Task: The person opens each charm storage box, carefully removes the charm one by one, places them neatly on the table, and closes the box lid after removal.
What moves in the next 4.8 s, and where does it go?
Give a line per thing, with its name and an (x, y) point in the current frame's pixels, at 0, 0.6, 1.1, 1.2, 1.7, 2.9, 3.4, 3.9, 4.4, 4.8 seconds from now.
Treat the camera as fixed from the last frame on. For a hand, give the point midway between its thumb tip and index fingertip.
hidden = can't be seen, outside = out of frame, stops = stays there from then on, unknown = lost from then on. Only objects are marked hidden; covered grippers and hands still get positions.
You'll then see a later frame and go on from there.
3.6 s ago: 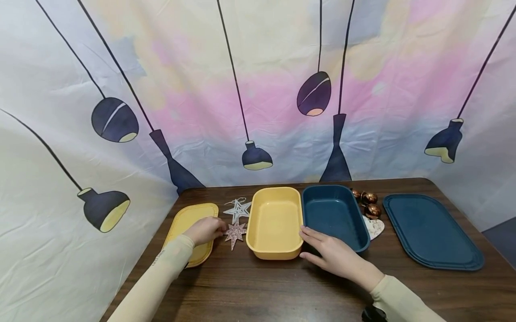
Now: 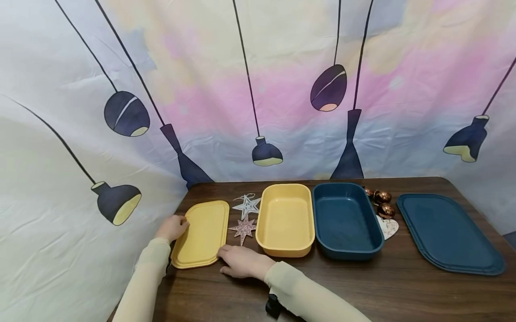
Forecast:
yellow box lid: (202, 233) (200, 253) (202, 258) (202, 259) (195, 247) (200, 197) (224, 189) (243, 181) (256, 177) (263, 181)
left hand: (180, 223) (180, 224) (180, 228) (180, 227) (175, 216) (165, 184) (183, 187) (201, 207) (216, 212) (224, 215)
right hand: (212, 267) (221, 277) (225, 279) (225, 279) (216, 267) (234, 198) (260, 176) (283, 165) (294, 152) (291, 147)

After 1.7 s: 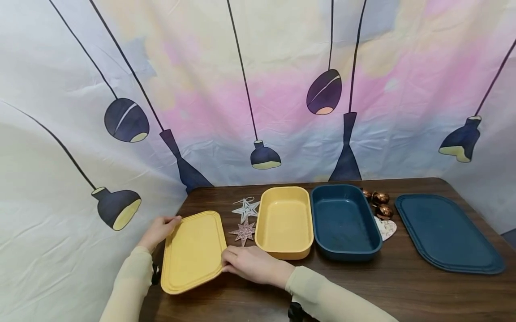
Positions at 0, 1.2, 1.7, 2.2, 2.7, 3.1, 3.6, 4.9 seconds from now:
yellow box lid: (194, 250) (199, 201) (222, 192) (241, 185) (254, 181) (261, 184) (269, 194) (282, 210)
left hand: (174, 220) (165, 188) (182, 191) (201, 210) (215, 215) (224, 218) (235, 224) (251, 234)
right hand: (216, 270) (233, 200) (258, 178) (280, 167) (290, 154) (288, 150) (289, 157) (294, 181)

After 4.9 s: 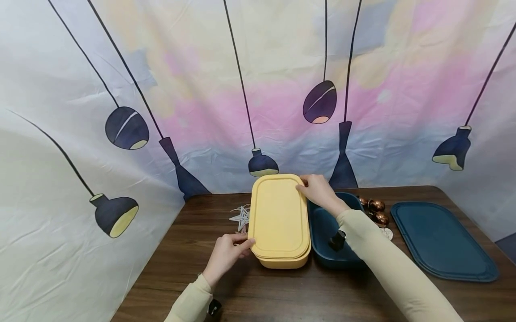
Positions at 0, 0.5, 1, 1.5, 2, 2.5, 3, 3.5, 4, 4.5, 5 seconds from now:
yellow box lid: (279, 216) (281, 221) (282, 225) (282, 226) (282, 227) (274, 226) stops
left hand: (248, 240) (251, 244) (252, 248) (252, 248) (251, 247) (243, 243) (243, 243) (244, 236) (248, 226) stops
right hand: (291, 188) (293, 195) (293, 201) (295, 200) (294, 203) (289, 206) (288, 206) (288, 207) (282, 220) (283, 231) (284, 229)

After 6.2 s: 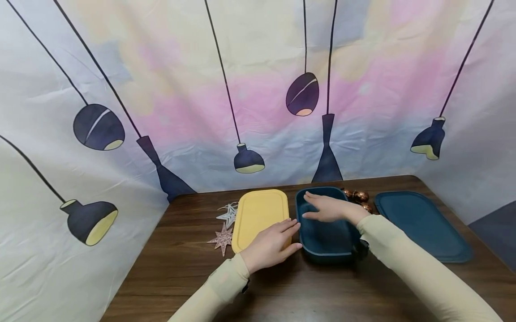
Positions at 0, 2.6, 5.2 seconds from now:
dark teal box lid: (422, 225) (418, 225) (406, 179)
left hand: (295, 235) (415, 262) (378, 221)

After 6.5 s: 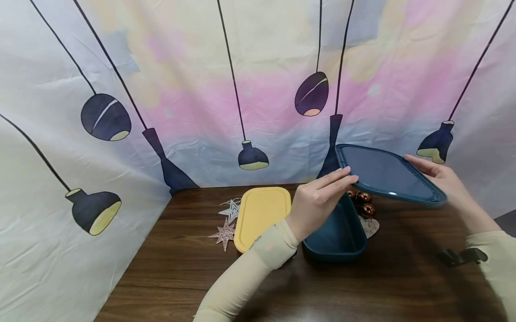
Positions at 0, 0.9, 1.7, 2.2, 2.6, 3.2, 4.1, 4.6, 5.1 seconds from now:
dark teal box lid: (389, 174) (375, 161) (342, 172) (332, 190) (332, 206) (334, 214) (333, 218) stops
left hand: (347, 183) (318, 148) (300, 139) (296, 152) (299, 170) (301, 182) (301, 191) (299, 196) (299, 199)
right hand: (402, 162) (387, 184) (370, 205) (362, 217) (359, 227) (359, 233) (358, 232) stops

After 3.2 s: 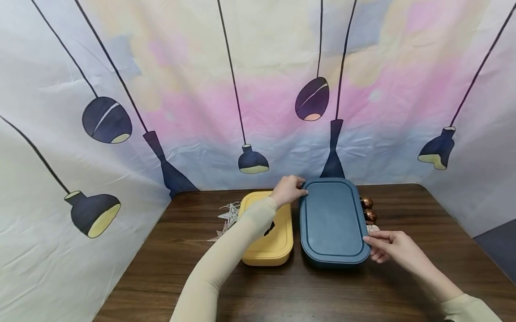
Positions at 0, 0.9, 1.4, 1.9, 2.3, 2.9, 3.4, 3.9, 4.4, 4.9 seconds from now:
left hand: (302, 187) (301, 196) (299, 200) (299, 204) (296, 205) (293, 204) (291, 204) (293, 201) (292, 204) (293, 191)
right hand: (360, 239) (358, 238) (356, 237) (354, 238) (352, 236) (350, 234) (348, 234) (348, 234) (348, 234) (358, 222)

